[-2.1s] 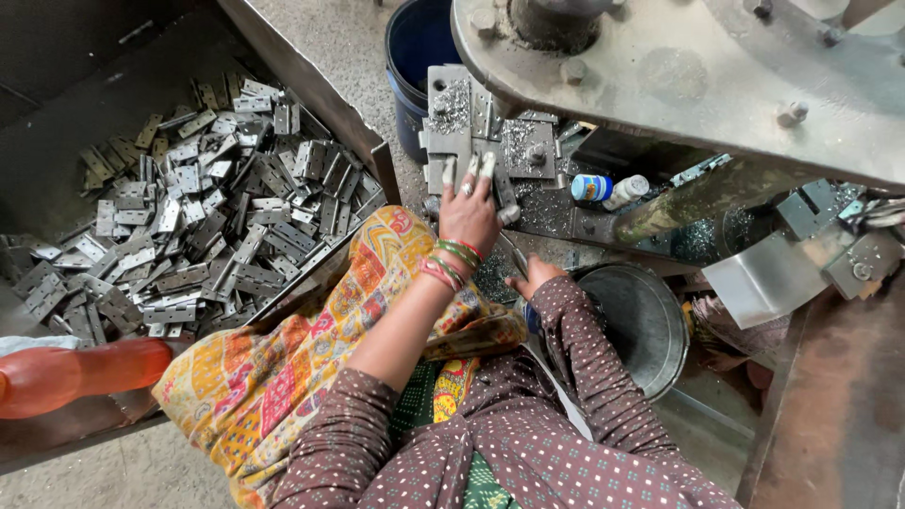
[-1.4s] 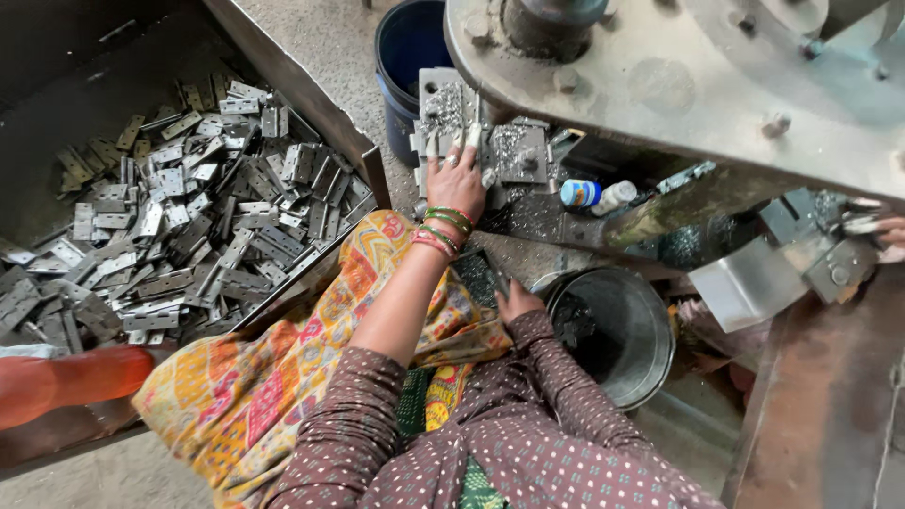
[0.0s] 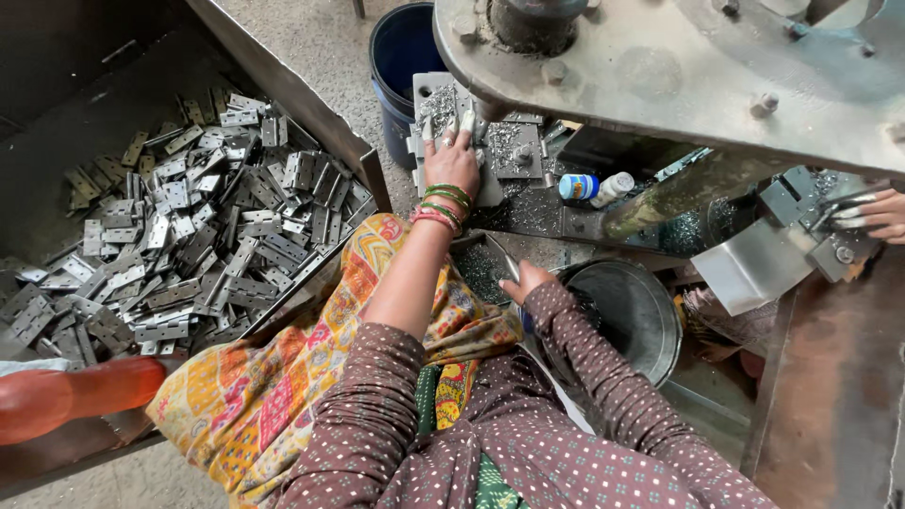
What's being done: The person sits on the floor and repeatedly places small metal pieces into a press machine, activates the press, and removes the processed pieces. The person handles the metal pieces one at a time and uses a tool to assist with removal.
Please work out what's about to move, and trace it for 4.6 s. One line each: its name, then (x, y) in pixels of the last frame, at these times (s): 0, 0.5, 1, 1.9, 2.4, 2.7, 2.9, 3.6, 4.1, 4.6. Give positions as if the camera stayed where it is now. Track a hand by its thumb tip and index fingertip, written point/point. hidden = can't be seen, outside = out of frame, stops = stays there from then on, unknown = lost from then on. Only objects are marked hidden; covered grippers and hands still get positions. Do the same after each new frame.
silver metal press lever: (509, 263) (508, 260) (504, 260) (504, 271) (505, 270) (506, 268) (505, 270) (534, 273) stops
small steel hinge leaf: (464, 112) (465, 132) (466, 145) (459, 144) (460, 125) (460, 128) (460, 113) hidden hidden hidden
left hand: (469, 156)/(469, 159) (467, 183)/(467, 188) (471, 185)/(471, 177) (471, 184)/(469, 176) (471, 166)/(469, 165) (468, 176)/(467, 174) (469, 158)/(467, 158) (272, 308)/(263, 294) (328, 296)/(317, 275) (410, 275)/(400, 250)
right hand: (500, 286)/(522, 279) (499, 279)/(522, 271) (498, 284)/(520, 271) (499, 293)/(512, 288) (502, 292)/(518, 279) (501, 296)/(520, 287) (503, 293)/(518, 287) (443, 263)/(441, 245) (426, 241)/(428, 232) (445, 227)/(447, 220)

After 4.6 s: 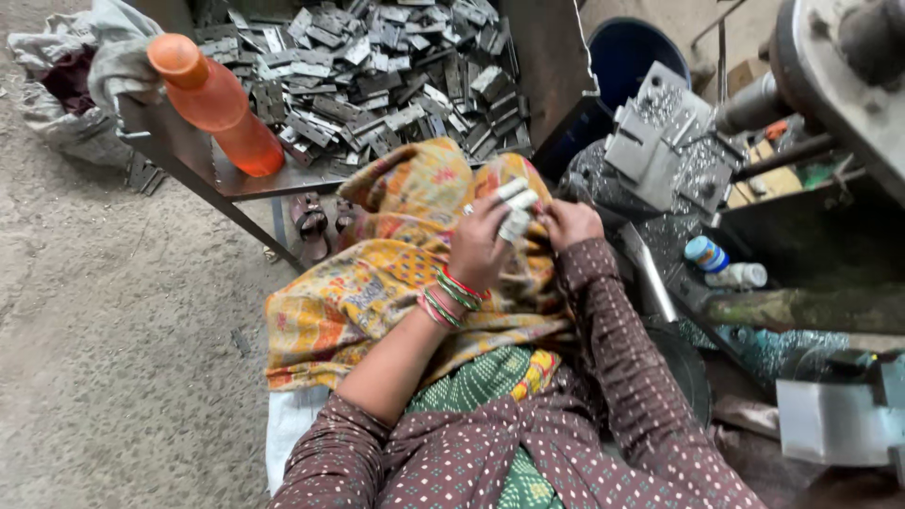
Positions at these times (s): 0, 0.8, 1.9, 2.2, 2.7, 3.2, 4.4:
silver metal press lever: (652, 277) (652, 277) (652, 277) (652, 277) (651, 265) (625, 258) (624, 254)
small steel hinge leaf: hidden hidden hidden hidden hidden (402, 131) (590, 176)
left hand: (517, 224)/(524, 198) (538, 233)/(543, 215) (514, 219)/(518, 200) (431, 165)/(416, 139) (379, 150)/(382, 131) (385, 136)/(394, 127) (561, 175)/(584, 154)
right hand: (541, 218)/(546, 214) (594, 265)/(593, 255) (586, 225)/(593, 223) (610, 266)/(626, 250) (666, 307)/(668, 309) (589, 294)/(615, 299) (561, 286)/(590, 291)

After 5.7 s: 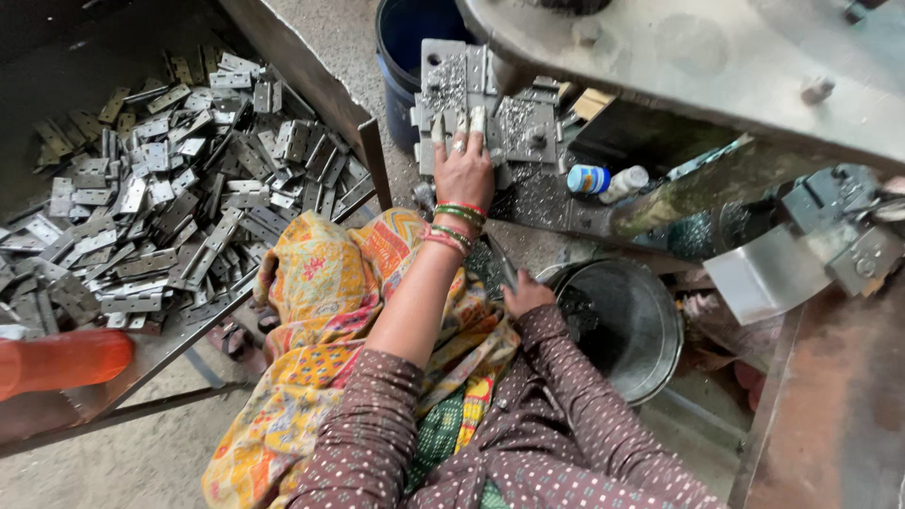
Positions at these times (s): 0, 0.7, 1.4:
small steel hinge leaf: (474, 117) (473, 101) (470, 86)
left hand: (481, 159)/(478, 152) (483, 150)/(481, 151) (474, 133)/(474, 136)

